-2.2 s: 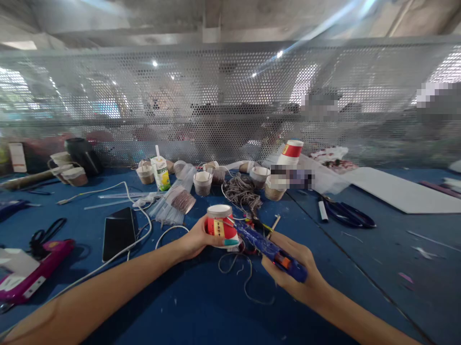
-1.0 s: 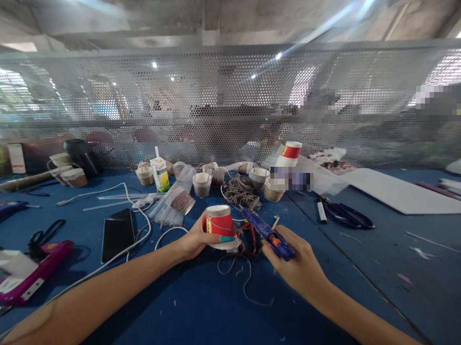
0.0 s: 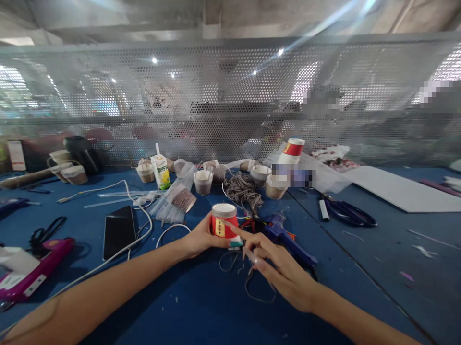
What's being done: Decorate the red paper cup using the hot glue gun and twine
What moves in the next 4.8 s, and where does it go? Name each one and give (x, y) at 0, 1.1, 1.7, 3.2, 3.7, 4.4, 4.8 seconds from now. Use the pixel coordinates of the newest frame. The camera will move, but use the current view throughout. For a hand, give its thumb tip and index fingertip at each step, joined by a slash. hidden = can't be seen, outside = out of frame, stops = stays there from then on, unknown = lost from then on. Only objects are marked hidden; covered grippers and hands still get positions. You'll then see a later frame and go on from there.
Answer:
blue hot glue gun: (282, 237) (282, 237) (282, 237) (282, 237) (282, 237) (281, 226) (279, 234)
strand of twine: (245, 256) (253, 261) (253, 261) (252, 262) (253, 262) stops
left hand: (236, 246)/(228, 218) (239, 251)/(232, 219) (236, 241)/(227, 214) (227, 247)/(234, 223) (228, 251)/(237, 227) (224, 234)/(229, 215) (222, 230)/(227, 209)
right hand: (251, 253)/(247, 258) (270, 242)/(262, 259) (270, 250)/(259, 260) (268, 254)/(258, 264) (276, 230)/(264, 241) (272, 219)/(279, 219) (277, 243)/(284, 236)

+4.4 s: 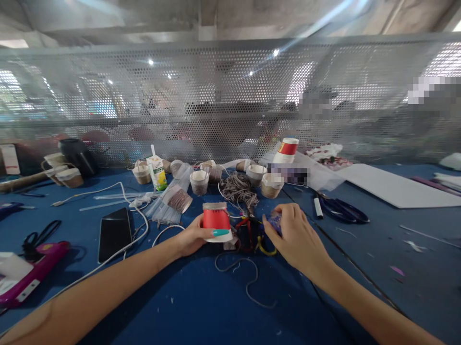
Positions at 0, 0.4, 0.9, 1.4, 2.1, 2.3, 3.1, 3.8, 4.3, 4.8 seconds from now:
blue hot glue gun: (274, 224) (272, 233) (283, 216) (276, 219) (265, 241) (264, 241) (267, 237) (270, 226) stops
left hand: (218, 234)/(224, 214) (216, 229)/(222, 208) (216, 232)/(221, 214) (226, 236)/(224, 214) (227, 239)/(223, 214) (227, 238)/(223, 213) (220, 234)/(221, 214) (221, 229)/(216, 209) (228, 238)/(217, 211) (224, 232)/(219, 212)
right hand: (266, 218)/(273, 217) (271, 241)/(278, 234) (272, 217)/(281, 225) (272, 217)/(269, 238) (257, 243)/(260, 250) (256, 245)/(259, 251) (260, 243)/(262, 248) (255, 233)/(280, 232) (241, 266)/(236, 261) (267, 224)/(261, 243)

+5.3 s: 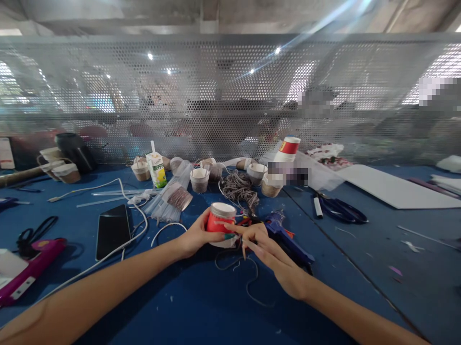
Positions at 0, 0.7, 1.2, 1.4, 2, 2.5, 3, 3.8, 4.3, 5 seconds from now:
red paper cup: (222, 222) (221, 224) (220, 221) (221, 222) (222, 222) (218, 216) (215, 215) (218, 218) stops
blue hot glue gun: (279, 231) (279, 231) (279, 231) (279, 231) (279, 231) (275, 228) (285, 216) (265, 242) stops
left hand: (229, 238)/(225, 212) (219, 234)/(227, 215) (226, 241)/(227, 216) (227, 243)/(229, 218) (223, 238)/(228, 215) (218, 234)/(225, 213) (225, 232)/(226, 215) (229, 236)/(226, 215) stops
right hand: (251, 242)/(248, 256) (275, 214)/(271, 225) (256, 253)/(252, 258) (257, 257)/(253, 257) (275, 220)/(280, 218) (271, 233)/(280, 236) (281, 207)/(262, 217) (255, 244)/(260, 252) (257, 249)/(266, 257) (260, 245)/(271, 257)

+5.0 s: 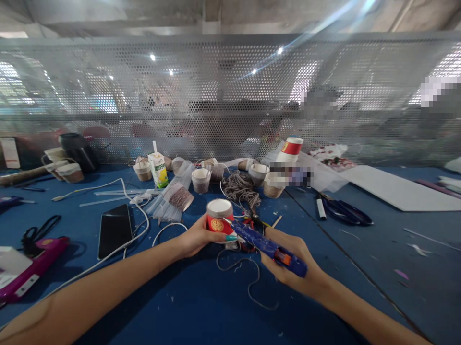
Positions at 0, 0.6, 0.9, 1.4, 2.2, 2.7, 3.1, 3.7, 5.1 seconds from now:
red paper cup: (220, 220) (220, 221) (220, 222) (222, 225) (223, 220) (224, 223) (223, 217) (224, 218) (229, 226)
blue hot glue gun: (268, 246) (275, 243) (275, 240) (272, 231) (280, 230) stops
left hand: (231, 240)/(228, 218) (224, 240)/(229, 217) (221, 240)/(231, 218) (222, 246)/(233, 223) (231, 242)/(229, 219) (230, 241)/(235, 220) (222, 223)/(229, 223) (221, 220)/(234, 236) (232, 243)/(233, 221)
right hand: (262, 247)/(273, 258) (266, 245)/(273, 254) (266, 244)/(273, 254) (263, 233)/(273, 244) (253, 259)/(243, 258) (274, 220)/(262, 236) (287, 216)/(284, 216) (308, 210)/(306, 210) (267, 241)/(262, 253)

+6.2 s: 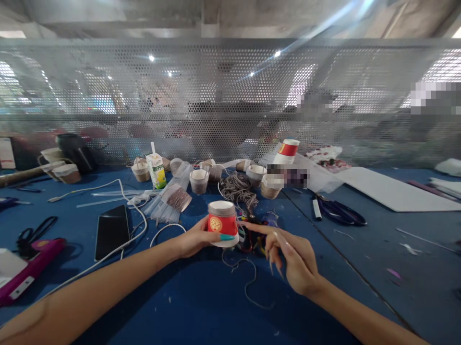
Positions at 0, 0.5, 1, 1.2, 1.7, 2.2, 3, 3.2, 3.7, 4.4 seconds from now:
red paper cup: (223, 223) (222, 222) (223, 223) (225, 226) (223, 226) (221, 223) (221, 221) (219, 220) (218, 212) (215, 214)
blue hot glue gun: (271, 224) (271, 224) (271, 224) (271, 224) (271, 224) (271, 224) (271, 224) (271, 224) (273, 231) (286, 210)
left hand: (226, 238)/(230, 219) (227, 242)/(231, 221) (229, 245)/(232, 223) (227, 247)/(232, 225) (220, 241)/(232, 226) (227, 245)/(229, 219) (226, 237)/(226, 214) (228, 243)/(228, 220) (215, 226)/(221, 212) (215, 230)/(222, 209)
right hand: (275, 238)/(265, 255) (256, 261)/(246, 276) (259, 258)/(247, 270) (266, 250)/(252, 262) (284, 213)/(278, 230) (265, 251)/(253, 259) (272, 242)/(250, 236) (268, 253)/(243, 238) (272, 239)/(277, 228) (278, 214)/(279, 221)

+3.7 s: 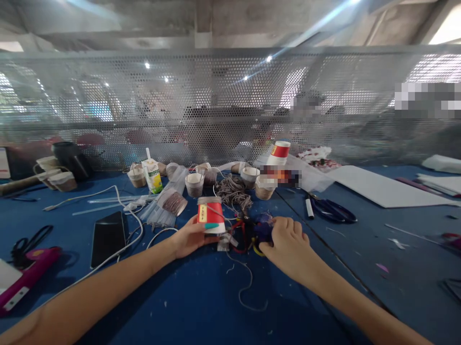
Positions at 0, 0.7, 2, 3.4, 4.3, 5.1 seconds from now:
red paper cup: (211, 215) (208, 216) (213, 223) (209, 222) (211, 221) (213, 225)
blue hot glue gun: (265, 231) (276, 210) (252, 243) (259, 234) (264, 233) (263, 227)
left hand: (209, 228)/(215, 214) (208, 232)/(216, 211) (227, 242)/(217, 218) (219, 242)/(220, 220) (222, 239)/(221, 220) (217, 242)/(225, 224)
right hand: (264, 238)/(269, 228) (269, 214)/(271, 220) (241, 246)/(245, 253) (246, 240)/(251, 245) (257, 236)/(254, 231) (269, 214)/(266, 231)

